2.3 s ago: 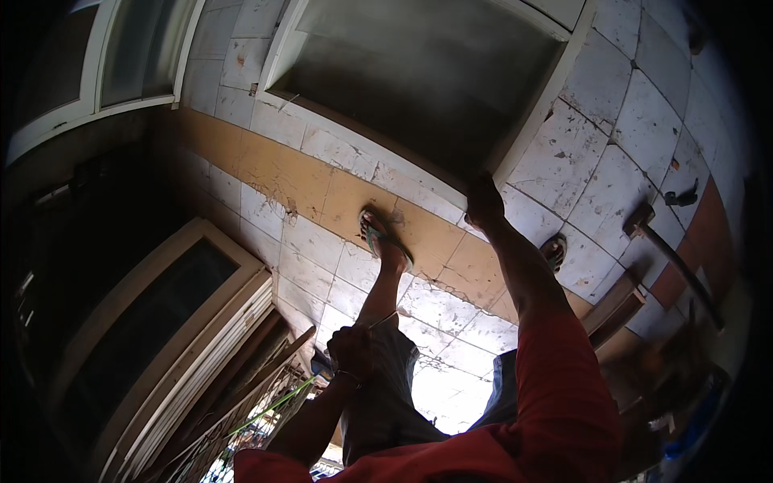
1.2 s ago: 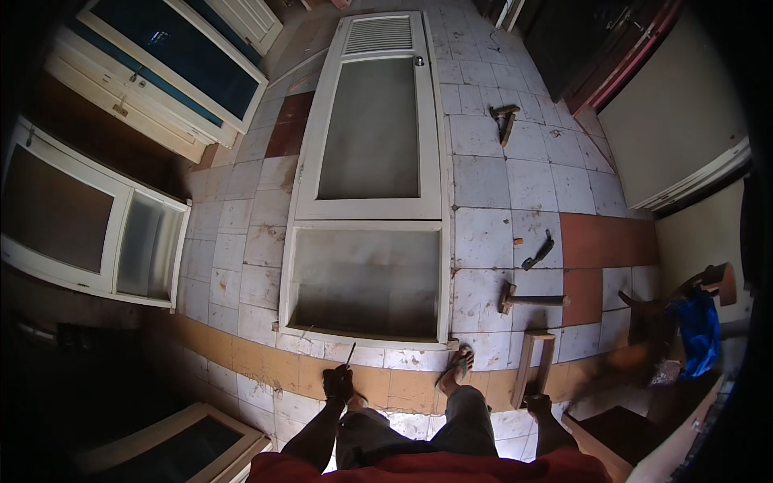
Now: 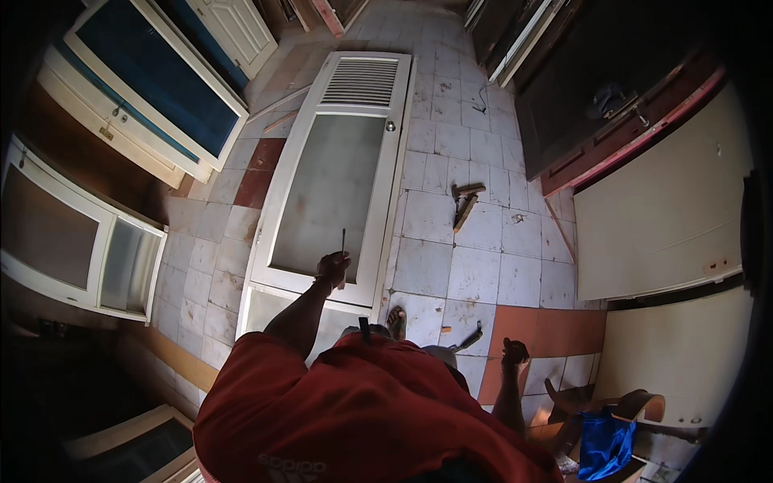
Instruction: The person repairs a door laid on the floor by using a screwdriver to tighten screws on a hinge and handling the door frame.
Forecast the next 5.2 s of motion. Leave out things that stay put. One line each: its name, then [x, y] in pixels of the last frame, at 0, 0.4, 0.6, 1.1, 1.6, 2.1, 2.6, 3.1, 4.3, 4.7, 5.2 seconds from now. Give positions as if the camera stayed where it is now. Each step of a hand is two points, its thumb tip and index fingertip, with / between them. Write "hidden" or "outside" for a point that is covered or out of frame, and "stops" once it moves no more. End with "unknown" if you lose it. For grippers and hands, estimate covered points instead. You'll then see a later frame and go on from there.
red-handled screwdriver: [343, 248] [453, 200] [483, 165] [479, 113] [472, 72] [466, 47] [462, 31] [440, 16] [388, 60] [394, 60] [408, 60]
white louvered door with frosted glass: [341, 159] [341, 159] [341, 159] [341, 159] [341, 159] [341, 159] [341, 159] [341, 159] [367, 121] [374, 128] [360, 132]
left hand: [349, 260]/[346, 254] [464, 209]/[463, 208] [489, 173]/[493, 171] [443, 104]/[438, 105] [405, 92]/[397, 99] [414, 71]/[409, 78] [421, 56]/[419, 64] [405, 28]/[403, 34] [451, 42]/[453, 48] stops
right hand: [511, 338]/[510, 343] [497, 241]/[507, 234] [487, 188]/[489, 177] [481, 119]/[479, 120] [527, 121]/[529, 134] [511, 80]/[511, 83] [460, 32]/[465, 36] [437, 17]/[440, 19] [378, 56]/[380, 60] [384, 55]/[386, 58] [399, 55]/[404, 60]

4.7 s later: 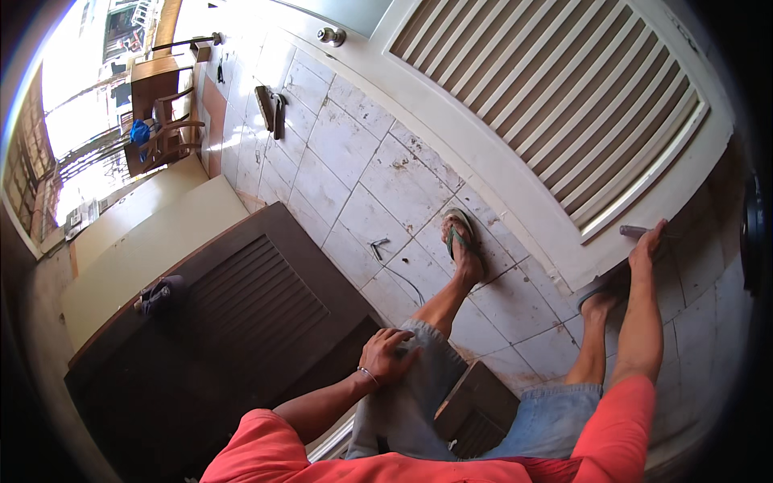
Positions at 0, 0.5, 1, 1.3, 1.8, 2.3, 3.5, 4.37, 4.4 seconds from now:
red-handled screwdriver: [636, 232] [610, 263] [575, 277] [582, 288] [645, 388] hidden hidden hidden hidden
white louvered door with frosted glass: [408, 12] outside outside outside outside hidden hidden hidden hidden
left hand: [418, 351]/[410, 337] [422, 349]/[415, 335] [440, 344]/[432, 327] [457, 339]/[447, 320] [608, 313]/[600, 271] unknown
right hand: [665, 220]/[661, 227] [635, 254]/[622, 258] [592, 276]/[580, 278] [609, 281]/[592, 271] [683, 360]/[661, 342] unknown

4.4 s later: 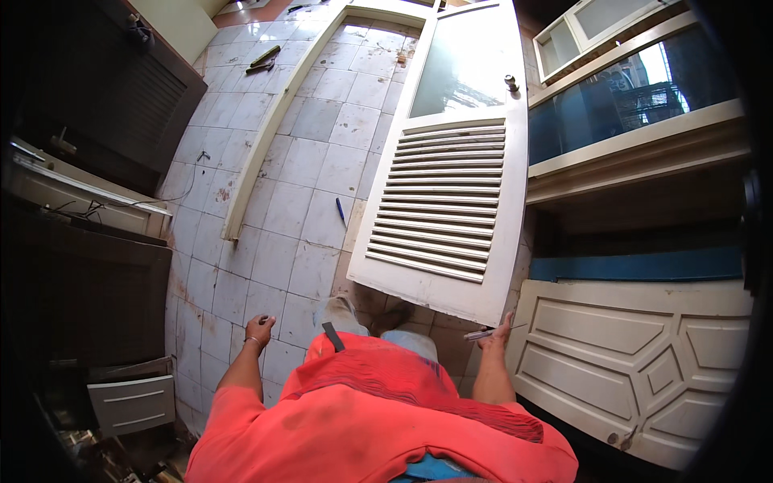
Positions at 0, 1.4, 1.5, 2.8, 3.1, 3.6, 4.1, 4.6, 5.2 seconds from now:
red-handled screwdriver: [486, 333] [465, 321] [463, 320] [461, 364] [432, 334] [415, 264] [382, 114] [308, 11] outside
white louvered door with frosted glass: [457, 109] [455, 139] [453, 141] [460, 139] stops
left hand: [272, 317]/[268, 317] [300, 334]/[284, 333] [297, 333]/[281, 333] [390, 240]/[393, 240] [266, 118]/[261, 111] [107, 35]/[93, 35] [290, 22]/[291, 28] [279, 6]/[283, 7] outside
right hand: [511, 310]/[498, 310] [480, 310]/[471, 309] [478, 309]/[470, 308] [458, 362]/[461, 360] [425, 328]/[427, 329] [407, 275]/[414, 276] [377, 116]/[381, 116] [313, 10]/[314, 11] outside

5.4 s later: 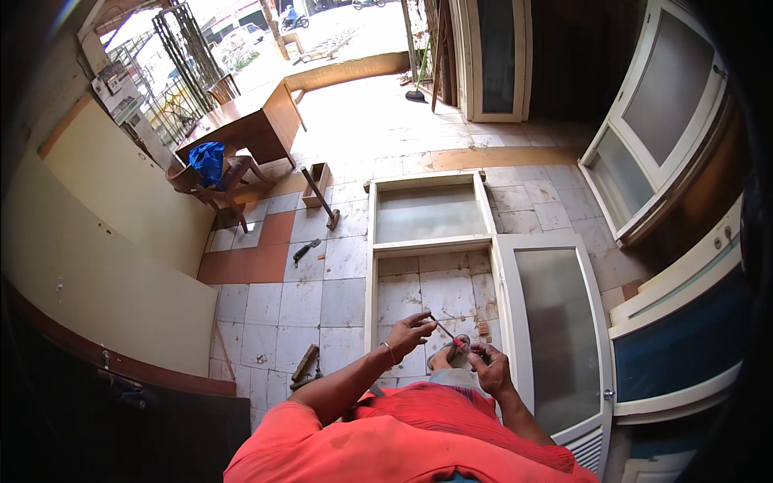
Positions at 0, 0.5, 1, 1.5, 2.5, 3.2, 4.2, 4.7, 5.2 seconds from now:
red-handled screwdriver: [459, 343] [488, 269] [492, 304] [461, 301] [485, 289] stops
left hand: [433, 324]/[430, 316] [514, 126]/[511, 139] [509, 78]/[512, 81] [514, 246]/[513, 253] [494, 288]/[493, 290] stops
right hand: [472, 355]/[471, 350] [489, 276]/[492, 274] [489, 306]/[487, 309] [459, 302]/[454, 306] [479, 288]/[481, 292] [482, 286]/[485, 290] stops

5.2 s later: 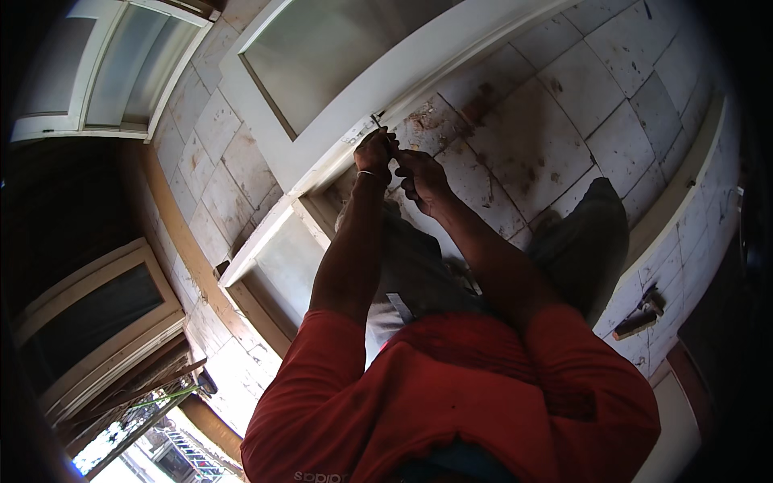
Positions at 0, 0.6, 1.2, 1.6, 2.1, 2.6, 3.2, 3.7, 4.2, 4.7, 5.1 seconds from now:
right hand: [405, 155]/[399, 158] [400, 165]/[409, 146] [406, 161]/[410, 160] [407, 158]/[409, 157] [415, 151]/[404, 152] [405, 161]/[399, 160] [406, 157]/[411, 150] [411, 160]/[407, 158] [409, 161]/[411, 159] [408, 163]/[399, 162] [407, 165]/[418, 154]

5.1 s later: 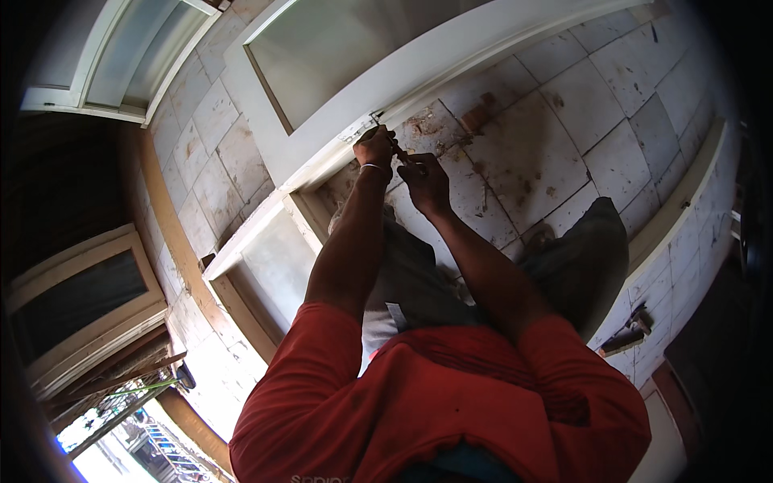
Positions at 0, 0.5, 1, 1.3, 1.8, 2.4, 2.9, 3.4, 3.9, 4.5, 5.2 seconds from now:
right hand: [404, 167]/[415, 157] [403, 161]/[399, 162] [405, 168]/[415, 154] [405, 164]/[413, 159] [407, 165]/[414, 161] [406, 163]/[417, 159] [419, 163]/[411, 169] [416, 160]/[407, 168] [409, 170]/[417, 163] stops

